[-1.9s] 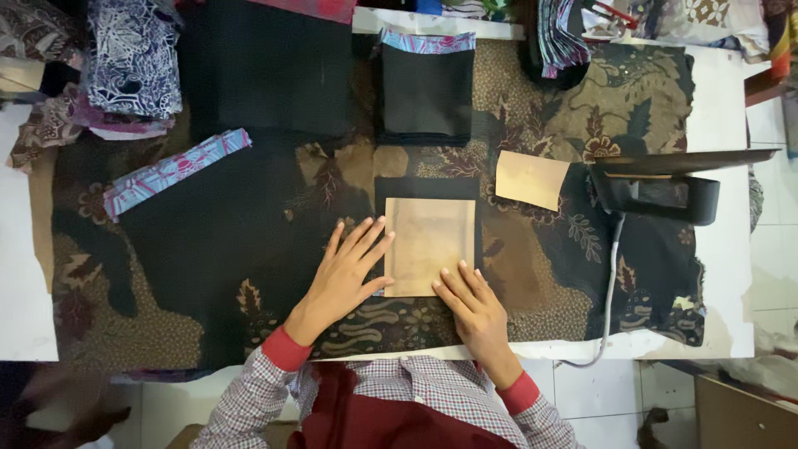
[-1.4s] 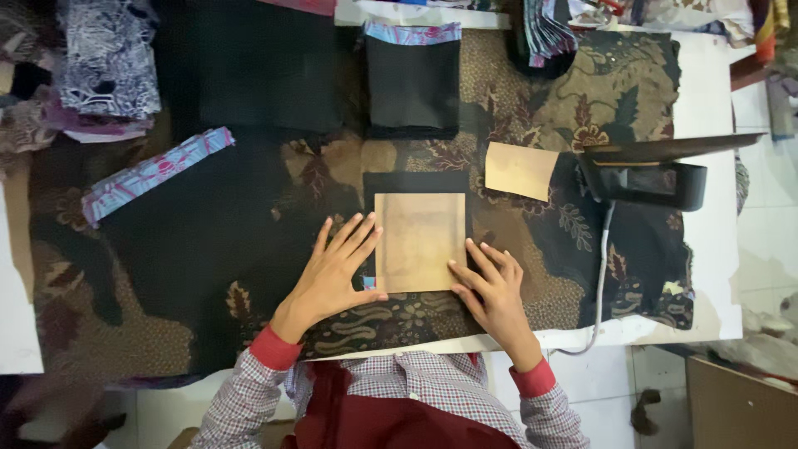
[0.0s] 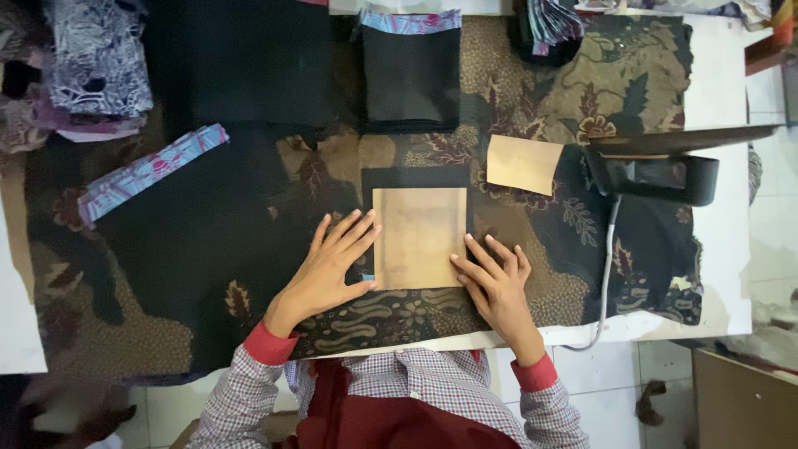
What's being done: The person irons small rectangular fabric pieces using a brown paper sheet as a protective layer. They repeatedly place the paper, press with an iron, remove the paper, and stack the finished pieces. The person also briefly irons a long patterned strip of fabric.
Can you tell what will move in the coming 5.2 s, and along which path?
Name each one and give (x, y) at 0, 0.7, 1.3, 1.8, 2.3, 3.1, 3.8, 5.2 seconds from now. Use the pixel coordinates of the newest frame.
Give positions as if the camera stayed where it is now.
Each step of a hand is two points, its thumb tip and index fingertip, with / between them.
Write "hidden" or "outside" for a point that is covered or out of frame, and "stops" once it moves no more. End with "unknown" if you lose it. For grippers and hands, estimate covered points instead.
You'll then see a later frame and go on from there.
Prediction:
electric iron: (658, 166) (658, 166) (658, 166) (658, 166) (658, 166) (658, 166) (545, 290) (480, 221)
left hand: (377, 288)/(379, 227) (377, 287)/(381, 227) (377, 287)/(381, 227) (405, 274)/(420, 227) (430, 258)/(458, 221) (432, 266)/(472, 236) (438, 264)/(471, 234) (419, 254)/(445, 210)
right hand: (461, 278)/(454, 258) (465, 278)/(457, 258) (465, 277)/(457, 257) (464, 274)/(459, 256) (464, 279)/(490, 253) (550, 252)/(578, 246) (561, 267)/(560, 257) (486, 201)/(514, 207)

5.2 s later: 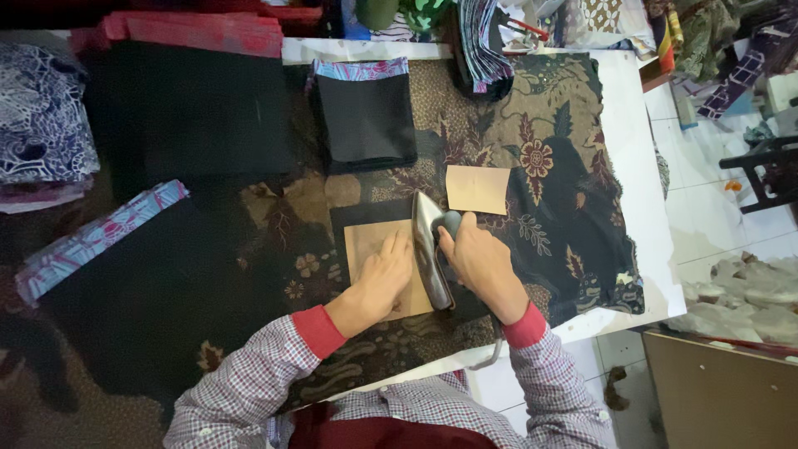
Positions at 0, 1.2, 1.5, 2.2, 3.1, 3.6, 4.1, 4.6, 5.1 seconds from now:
small brown paper piece: (478, 190) (478, 190) (478, 190) (449, 251) (485, 156) stops
electric iron: (439, 249) (590, 169) (580, 167) stops
left hand: (385, 289)/(404, 243) (389, 294)/(422, 241) (395, 282)/(428, 235) (395, 304)/(417, 228) (354, 295)/(355, 224) (314, 299)/(311, 276) (344, 308)/(331, 291) (351, 309)/(346, 274) (353, 309)/(355, 271)
right hand: (441, 231)/(467, 232) (582, 186)/(588, 178) (494, 226)/(502, 190) (461, 272)/(434, 248) (444, 219)/(433, 190) (365, 302)/(349, 259) (367, 302)/(351, 257) (365, 305)/(359, 259) (523, 213)/(557, 206)

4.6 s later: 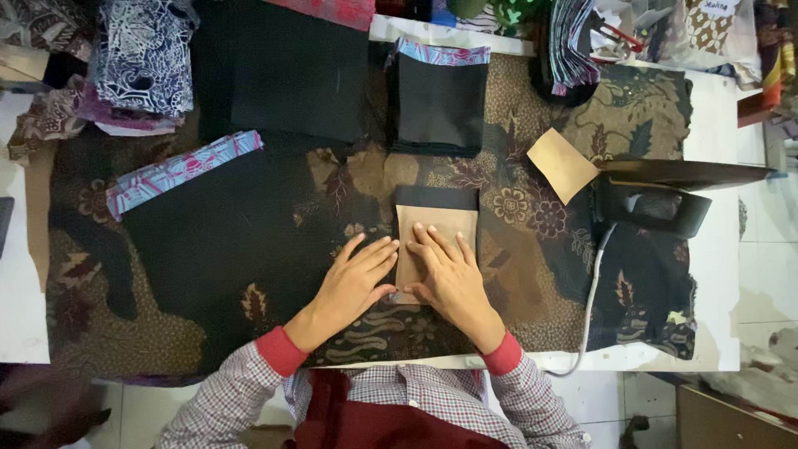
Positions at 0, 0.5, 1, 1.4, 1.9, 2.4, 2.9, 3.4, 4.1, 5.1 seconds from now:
electric iron: (660, 196) (660, 196) (640, 214) (452, 342) (432, 330) (421, 300) (424, 278) (423, 276) (429, 245) (668, 221)
black fabric piece with patterned trim: (436, 198) (440, 198) (440, 200) (439, 198) (438, 198) (444, 196) (457, 197) stops
left hand: (392, 290)/(395, 255) (394, 291)/(404, 254) (395, 295)/(402, 258) (395, 289)/(403, 255) (390, 254)/(402, 251) (400, 207)/(408, 208) (419, 200)/(420, 198) (418, 189)/(417, 185) (396, 209)/(400, 199) (431, 273)/(424, 256)
right hand: (407, 289)/(412, 243) (588, 234)/(629, 235) (651, 227)/(653, 215) (452, 351)/(473, 328) (426, 337)/(452, 323) (415, 296)/(439, 294) (417, 272)/(442, 273) (416, 267)/(440, 269) (422, 223)/(447, 226) (675, 237)/(694, 230)

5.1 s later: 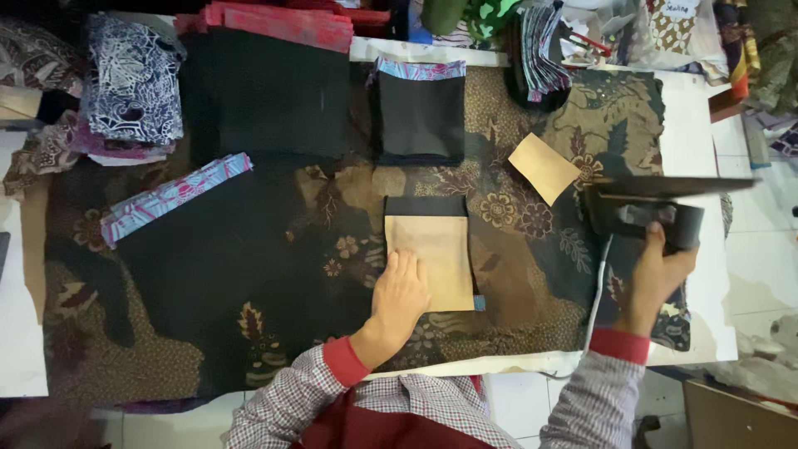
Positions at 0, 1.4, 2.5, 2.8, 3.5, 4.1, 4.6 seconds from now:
small brown paper piece: (544, 168) (392, 226) (554, 164) stops
black fabric piece with patterned trim: (425, 207) (425, 207) (442, 213) (443, 213) (443, 216) (443, 221) (438, 228)
left hand: (421, 277)/(414, 262) (442, 291)/(439, 271) (460, 258)/(472, 240) (465, 261)/(477, 238) (468, 261)/(474, 244) (464, 265)/(473, 241) (460, 267)/(473, 237)
right hand: (657, 224)/(675, 216) (408, 254)/(379, 243) (481, 228)/(484, 221) (474, 218)/(483, 203) (482, 223)/(488, 213) (485, 230)/(490, 213) (487, 243)/(492, 225)

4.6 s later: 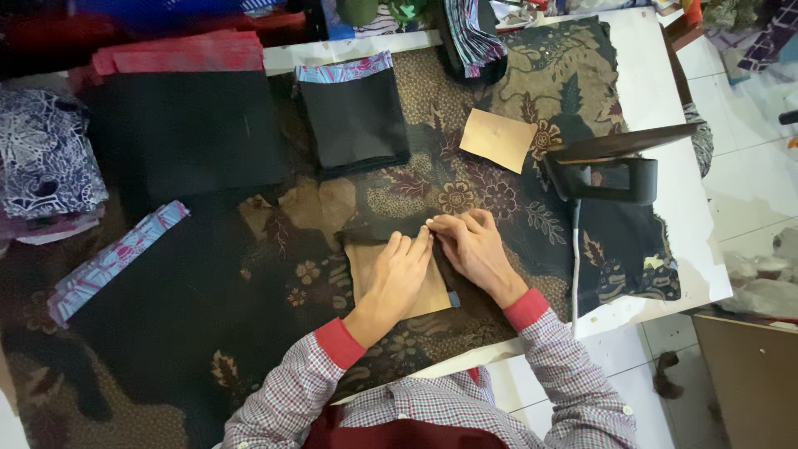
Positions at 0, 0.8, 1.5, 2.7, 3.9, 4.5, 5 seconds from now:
electric iron: (607, 166) (530, 195) (476, 229) (461, 231) (461, 231) (444, 227) (387, 208)
black fabric piece with patterned trim: (384, 232) (385, 231) (378, 233) (341, 229) (326, 232) (340, 233) (339, 240)
left hand: (418, 265)/(426, 232) (417, 268)/(429, 238) (381, 288)/(382, 275) (337, 257)/(332, 238) (340, 258)/(332, 240) (341, 258)/(335, 239) (338, 258)/(332, 245)
right hand: (440, 236)/(438, 218) (520, 193)/(553, 188) (441, 225)/(456, 182) (344, 224)/(345, 212) (342, 245)/(333, 229) (428, 225)/(459, 199) (368, 220)/(403, 198)

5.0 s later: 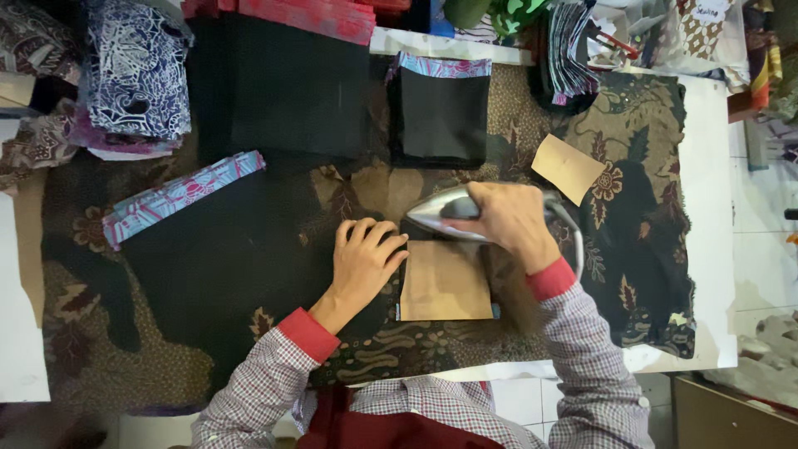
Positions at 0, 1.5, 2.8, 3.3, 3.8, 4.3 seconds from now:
large brown paper template: (445, 281) (445, 281) (445, 281) (445, 281) (445, 281) (464, 304)
small brown paper piece: (567, 168) (567, 168) (454, 258) (437, 237) (550, 232) (550, 232)
electric iron: (471, 216) (682, 218) stops
black fabric piece with patterned trim: (443, 238) (483, 244) (501, 262) stops
left hand: (404, 253)/(402, 238) (405, 261)/(407, 239) (405, 259)/(405, 236) (405, 262)/(395, 218) (401, 254)/(411, 228) (399, 252)/(409, 229)
right hand: (444, 223)/(483, 209) (693, 225)/(687, 224) (461, 282)/(441, 250) (434, 264)/(420, 234) (504, 292)/(510, 258) (539, 329)/(528, 325)

